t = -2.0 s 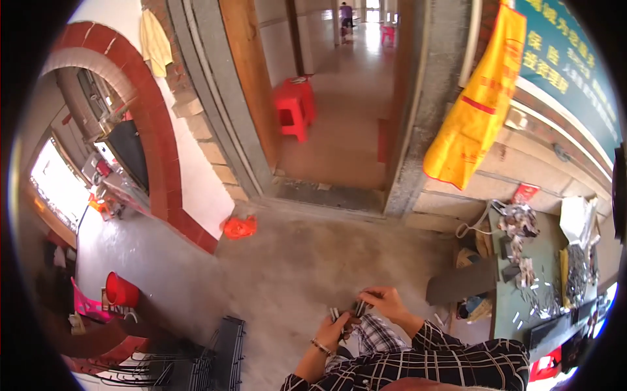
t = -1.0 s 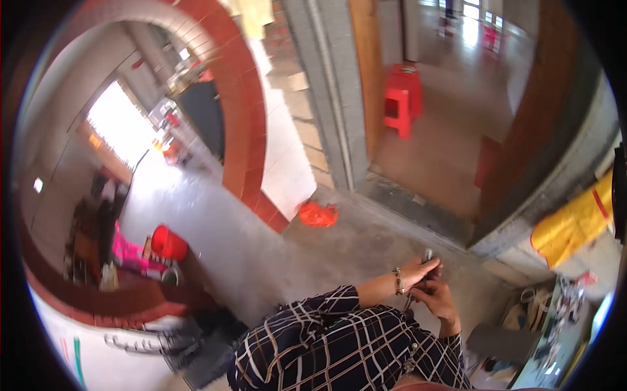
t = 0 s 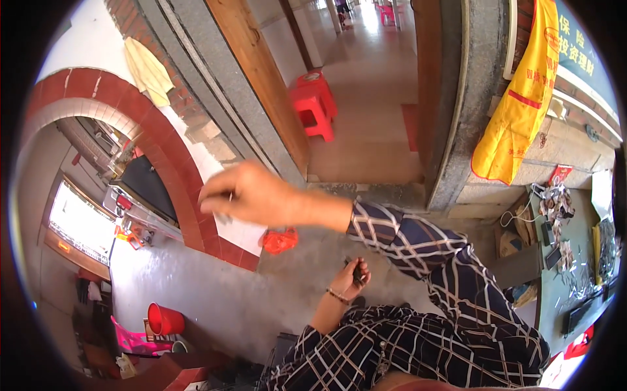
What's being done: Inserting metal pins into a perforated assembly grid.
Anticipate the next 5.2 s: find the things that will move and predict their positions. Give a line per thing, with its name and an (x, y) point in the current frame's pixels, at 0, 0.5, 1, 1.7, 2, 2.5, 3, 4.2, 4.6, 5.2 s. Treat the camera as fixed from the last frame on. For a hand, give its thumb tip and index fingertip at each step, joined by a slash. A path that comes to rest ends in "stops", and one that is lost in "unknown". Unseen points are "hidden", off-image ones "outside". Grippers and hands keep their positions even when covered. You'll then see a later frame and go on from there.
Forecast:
bundle of metal pins: (356, 272) (344, 259) (363, 246) (396, 302) (423, 318) (471, 312) (495, 342) (513, 377) (534, 383) (567, 356)
small bunch of metal pins: hidden hidden (351, 284) (417, 334) (446, 349) (481, 364) (507, 373) outside hidden hidden
left hand: (357, 259)/(361, 262) (348, 253)/(351, 259) (368, 239)/(371, 245) (404, 296)/(404, 302) (432, 312)/(431, 319) (480, 308)/(479, 314) (502, 338)/(503, 342) (517, 374)/(515, 377) (537, 380)/(536, 383) (569, 354)/(568, 356)
right hand: (216, 208)/(215, 201) (333, 236)/(334, 232) (355, 274)/(354, 271) (424, 329)/(422, 324) (466, 332)/(464, 325) (518, 323)/(519, 316) (516, 368)/(514, 365) outside unknown

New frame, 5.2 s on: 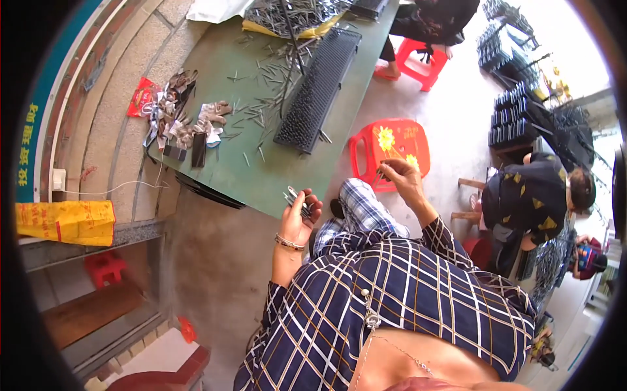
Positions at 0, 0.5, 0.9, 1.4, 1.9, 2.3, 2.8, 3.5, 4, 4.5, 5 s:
bundle of metal pins: (298, 202) (302, 173) (341, 130) (349, 125) (349, 124) (347, 130) (339, 124) (331, 123) stops
small bunch of metal pins: (379, 178) (326, 97) (313, 101) hidden hidden hidden hidden hidden hidden hidden hidden
left hand: (300, 195)/(307, 193) (303, 166)/(310, 163) (344, 124)/(351, 123) (352, 120)/(356, 118) (352, 118)/(355, 116) (349, 124)/(352, 122) (340, 118)/(342, 116) (330, 115)/(333, 112) (337, 118)/(335, 115) (335, 118)/(334, 115) (333, 115)/(332, 111)
right hand: (384, 165)/(381, 162) (326, 91)/(325, 88) (316, 96)/(313, 95) (307, 108)/(303, 107) (311, 112)/(305, 111) (313, 114)/(307, 113) (333, 118)/(332, 121) (307, 103)/(302, 100) (307, 105)/(302, 102) (310, 106)/(306, 103) (327, 111)/(325, 111)

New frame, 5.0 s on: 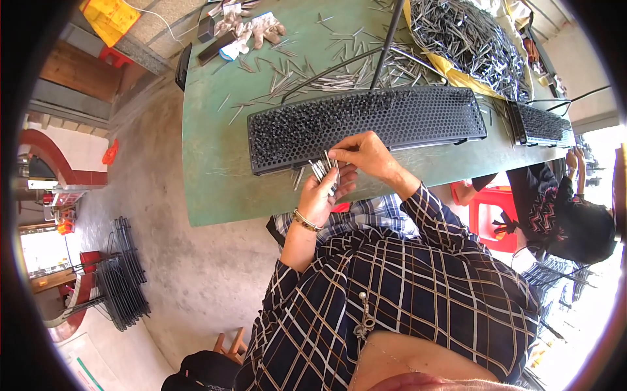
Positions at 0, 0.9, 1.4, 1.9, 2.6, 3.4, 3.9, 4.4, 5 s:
bundle of metal pins: (324, 173) (328, 174) (326, 173) (328, 170) (317, 182) (317, 184) (320, 185) (314, 177) (306, 178)
left hand: (334, 168)/(342, 162) (338, 170)/(347, 166) (337, 168)/(346, 165) (337, 167)/(346, 163) (327, 172)/(336, 167) (328, 175)/(338, 170) (331, 177)/(340, 172) (322, 174)/(333, 165) (316, 177)/(325, 169)
right hand: (334, 156)/(335, 153) (331, 118)/(331, 111) (329, 127)/(327, 120) (331, 128)/(329, 120) (321, 126)/(320, 119) (316, 134)/(314, 125) (315, 140)/(312, 132) (316, 138)/(314, 129) (311, 164)/(312, 163)

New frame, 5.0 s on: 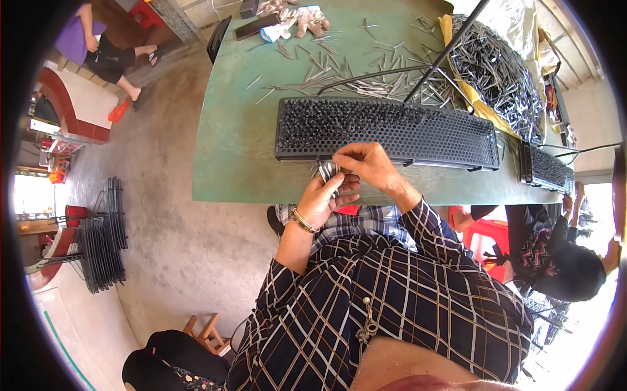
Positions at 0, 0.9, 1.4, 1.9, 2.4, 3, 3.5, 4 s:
right hand: (337, 161)/(337, 160) (328, 139)/(326, 129) (328, 149)/(327, 141) (337, 171)/(336, 170) (343, 129)/(343, 122) (336, 133)/(338, 127) (333, 153)/(335, 148) (337, 159)/(332, 151)

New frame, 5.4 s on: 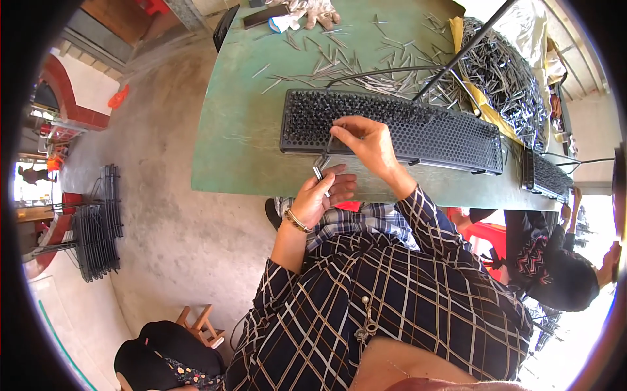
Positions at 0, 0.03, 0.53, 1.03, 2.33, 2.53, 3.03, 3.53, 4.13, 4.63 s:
bundle of metal pins: (321, 180) (321, 180) (326, 182) (328, 184) (341, 184) (331, 175) (331, 166) (334, 175) (336, 176) (341, 173)
small bunch of metal pins: hidden hidden hidden hidden hidden (348, 166) (355, 159) (351, 133) hidden hidden
left hand: (333, 173)/(346, 168) (333, 174)/(346, 168) (337, 178)/(350, 173) (340, 180)/(353, 175) (351, 182)/(365, 179) (347, 173)/(358, 171) (347, 164)/(354, 163) (350, 174)/(358, 173) (352, 176)/(360, 175) (355, 177)/(364, 173)
right hand: (335, 135)/(335, 130) (334, 132)/(334, 126) (323, 133)/(324, 125) (324, 143)/(318, 133) (342, 171)/(340, 167) (351, 156)/(349, 154) (362, 147)/(360, 143) (357, 126)/(358, 121) (347, 137)/(348, 130) (353, 136)/(354, 131)

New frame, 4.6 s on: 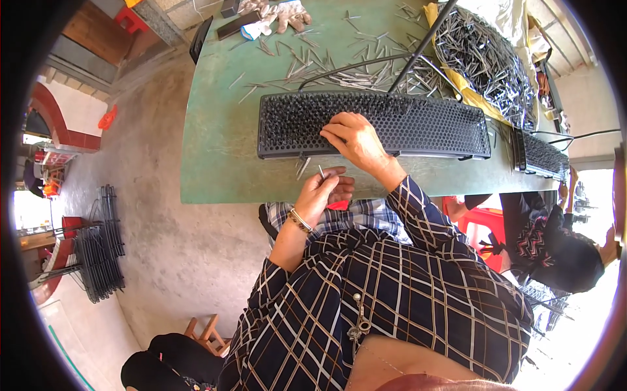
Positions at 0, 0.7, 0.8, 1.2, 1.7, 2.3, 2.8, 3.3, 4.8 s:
left hand: (335, 176)/(345, 171) (326, 179)/(331, 169) (324, 181)/(329, 171) (305, 180)/(304, 174) (302, 166)/(294, 161) (296, 166)/(291, 165) (275, 168)/(270, 162) (369, 44)/(374, 31) (472, 62)/(445, 43)
right hand: (328, 136)/(329, 130) (314, 129)/(313, 123) (311, 129)/(310, 123) (311, 133)/(310, 125) (306, 137)/(305, 130) (308, 137)/(305, 129) (323, 139)/(317, 131) (408, 173)/(407, 164) (427, 170)/(431, 165)

